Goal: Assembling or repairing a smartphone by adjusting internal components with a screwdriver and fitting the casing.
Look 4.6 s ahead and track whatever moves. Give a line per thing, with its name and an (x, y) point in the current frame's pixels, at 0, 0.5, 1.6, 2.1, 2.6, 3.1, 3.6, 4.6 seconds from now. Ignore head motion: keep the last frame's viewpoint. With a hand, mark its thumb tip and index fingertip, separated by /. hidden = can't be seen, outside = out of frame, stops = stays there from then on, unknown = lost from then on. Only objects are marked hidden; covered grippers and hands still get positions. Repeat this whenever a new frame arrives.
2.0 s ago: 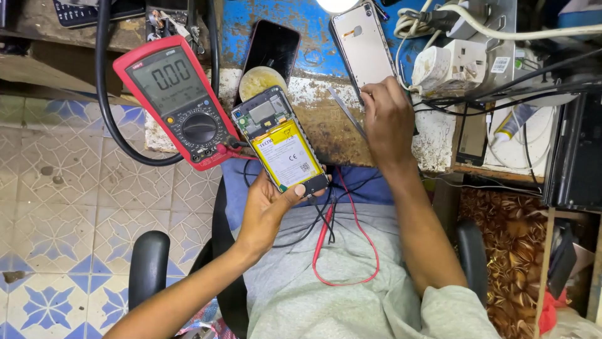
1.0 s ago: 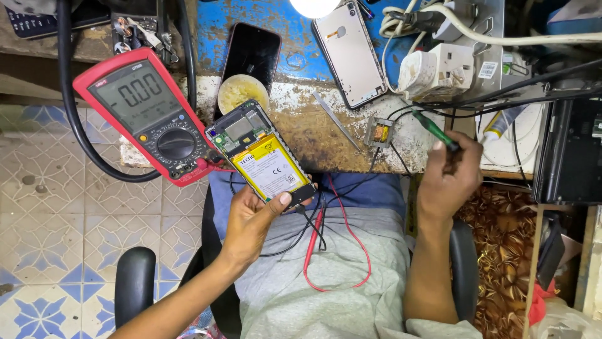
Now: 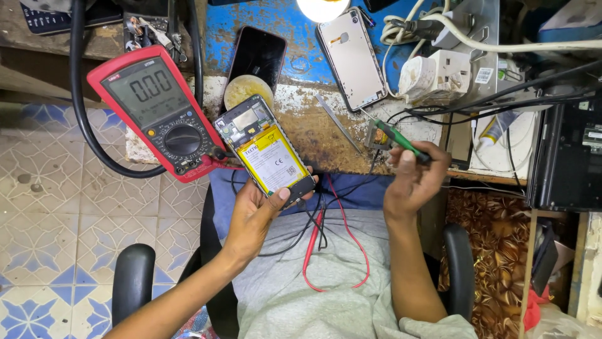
opened smartphone with yellow battery: (265, 153) (259, 153) (254, 155) (255, 155) (251, 154) (246, 148) (233, 149) (232, 156)
green-handled screwdriver: (395, 137) (360, 190) (341, 204) (340, 209) (330, 216) (312, 210) (297, 219) (303, 219)
left hand: (291, 187)/(291, 167) (289, 192)/(284, 167) (279, 192)/(280, 168) (280, 192)/(281, 168) (278, 191)/(279, 165) (266, 187)/(262, 163) (261, 189)/(259, 164) (260, 196)/(258, 165)
right hand: (411, 153)/(414, 144) (393, 191)/(393, 187) (370, 206)/(371, 203) (369, 216)/(369, 214) (354, 231)/(349, 229) (312, 216)/(330, 209) (306, 229)/(310, 222) (305, 228)/(318, 219)

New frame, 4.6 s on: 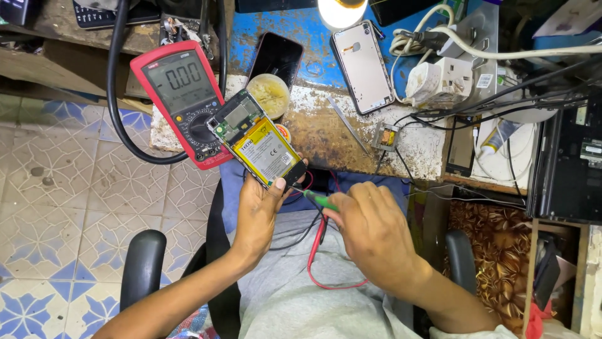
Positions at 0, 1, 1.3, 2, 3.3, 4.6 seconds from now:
green-handled screwdriver: (322, 201) (348, 192) (404, 128) (392, 126) (364, 189) (353, 183)
left hand: (281, 179)/(279, 153) (287, 171)/(281, 146) (288, 168)/(282, 145) (293, 170)/(288, 146) (289, 168)/(290, 144) (289, 178)/(289, 156)
right hand: (323, 209)/(336, 201) (346, 201)/(351, 191) (408, 135)/(408, 127) (394, 129)/(393, 119) (381, 202)/(383, 202) (358, 195)/(365, 185)

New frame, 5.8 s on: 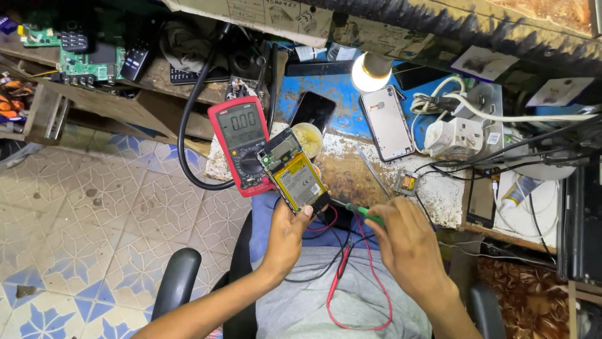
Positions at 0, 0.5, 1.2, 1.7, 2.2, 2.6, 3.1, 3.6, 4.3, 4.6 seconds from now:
opened smartphone with yellow battery: (294, 174) (296, 175) (298, 174) (303, 179) (303, 174) (306, 174) (307, 175) (310, 181) (385, 150) (391, 147)
green-handled screwdriver: (365, 214) (367, 213) (371, 213) (375, 213) (422, 179) (414, 173) (414, 174) (424, 176) (445, 177) (446, 178)
left hand: (308, 205)/(308, 187) (312, 208)/(313, 189) (313, 206)/(309, 183) (318, 212)/(315, 192) (322, 207)/(319, 184) (325, 206)/(323, 186) (324, 206)/(323, 182) (341, 219)/(338, 177) (398, 184)/(402, 156) (403, 180)/(407, 155)
right hand: (369, 222)/(374, 215) (362, 221)/(384, 222) (368, 219)/(377, 212) (371, 218)/(382, 213) (425, 185)/(428, 176) (415, 177)/(415, 169) (416, 178)/(416, 169) (429, 181)/(428, 173) (450, 180)/(446, 174) (451, 180)/(447, 175)

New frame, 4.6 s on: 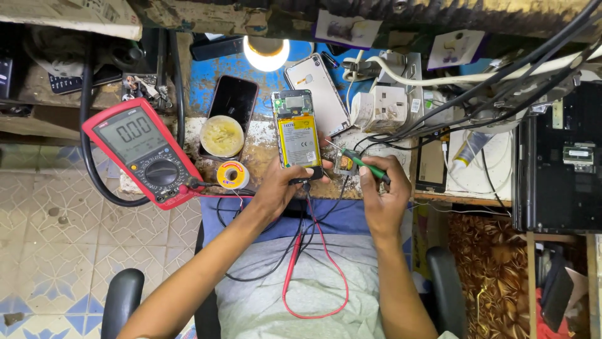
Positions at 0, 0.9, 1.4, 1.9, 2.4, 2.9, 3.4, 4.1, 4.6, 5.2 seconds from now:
opened smartphone with yellow battery: (297, 136) (294, 133) (264, 170) (260, 180) (261, 179) (263, 180) (263, 181) (263, 181) (258, 183) (254, 184)
green-handled screwdriver: (359, 162) (370, 171) (320, 237) (308, 248) (307, 246) (307, 247) (308, 247) (311, 248) (309, 252) (307, 243)
left hand: (314, 171)/(319, 141) (315, 169)/(319, 140) (230, 182)/(290, 155) (232, 188)/(283, 169) (234, 186)/(284, 170) (235, 186)/(284, 169) (236, 187)/(286, 168) (237, 189)/(286, 168) (233, 202)/(274, 169) (231, 203)/(280, 190)
right hand: (365, 164)/(361, 158) (381, 179)/(377, 172) (339, 252)/(335, 242) (329, 263)/(323, 254) (328, 262)/(323, 254) (330, 263)/(323, 256) (330, 264)/(322, 258) (333, 263)/(327, 257) (327, 266)/(331, 253) (316, 253)/(335, 250)

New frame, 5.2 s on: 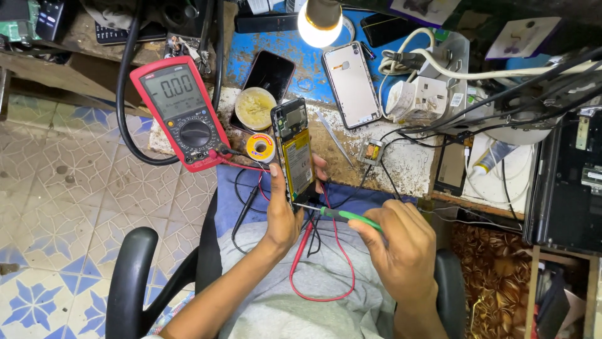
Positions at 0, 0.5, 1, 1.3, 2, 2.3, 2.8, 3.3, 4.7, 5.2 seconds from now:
opened smartphone with yellow battery: (294, 153) (294, 153) (292, 152) (290, 147) (289, 145) (294, 149) (277, 162) (270, 168) (252, 174) (249, 174)
green-handled screwdriver: (342, 215) (342, 215) (342, 211) (342, 210) (340, 209) (345, 208) (393, 155) (373, 139) (339, 233) (327, 242)
left hand: (271, 166)/(317, 163) (273, 166)/(318, 163) (270, 164)/(317, 159) (269, 162)/(316, 156) (268, 161)/(313, 154) (274, 163)/(318, 157) (252, 184)/(298, 157) (248, 188)/(287, 160) (224, 190)/(268, 148) (224, 189)/(267, 156)
right hand: (352, 224)/(368, 225) (348, 225)/(359, 216) (348, 225)/(366, 216) (351, 221)/(363, 212) (351, 220)/(359, 209) (346, 220)/(365, 212) (399, 157)/(397, 151) (375, 143)/(371, 134) (364, 236)/(360, 234) (349, 246)/(345, 243)

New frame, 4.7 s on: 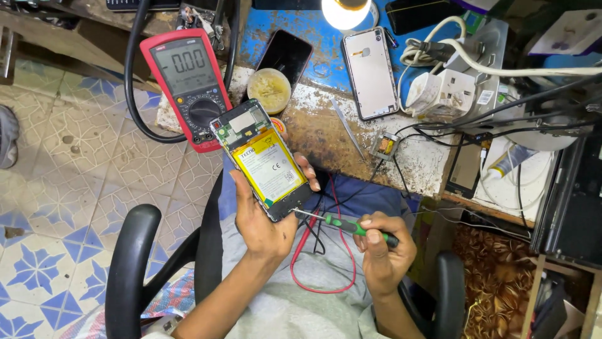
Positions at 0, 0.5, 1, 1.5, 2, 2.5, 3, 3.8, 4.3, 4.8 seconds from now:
opened smartphone with yellow battery: (262, 158) (258, 158) (257, 158) (256, 158) (262, 157) (266, 156) (270, 156) (277, 157) (282, 158) (285, 158)
green-handled screwdriver: (346, 226) (333, 234) (330, 232) (328, 234) (329, 236) (332, 237) (335, 235) (337, 229) (338, 230) (339, 225)
left hand: (232, 172)/(280, 132) (231, 171)/(278, 140) (232, 170)/(277, 138) (232, 171)/(274, 139) (239, 170)/(284, 146) (244, 168)/(292, 152) (249, 175)/(300, 161) (255, 173)/(302, 157) (261, 174)/(307, 160) (265, 173)/(308, 161)
right hand: (372, 231)/(367, 228) (356, 240)/(352, 236) (351, 237)/(347, 235) (348, 244)/(347, 239) (349, 247)/(347, 243) (350, 248)/(346, 246) (354, 246)/(352, 236) (348, 247)/(362, 234) (352, 244)/(355, 232) (345, 235)/(366, 231)

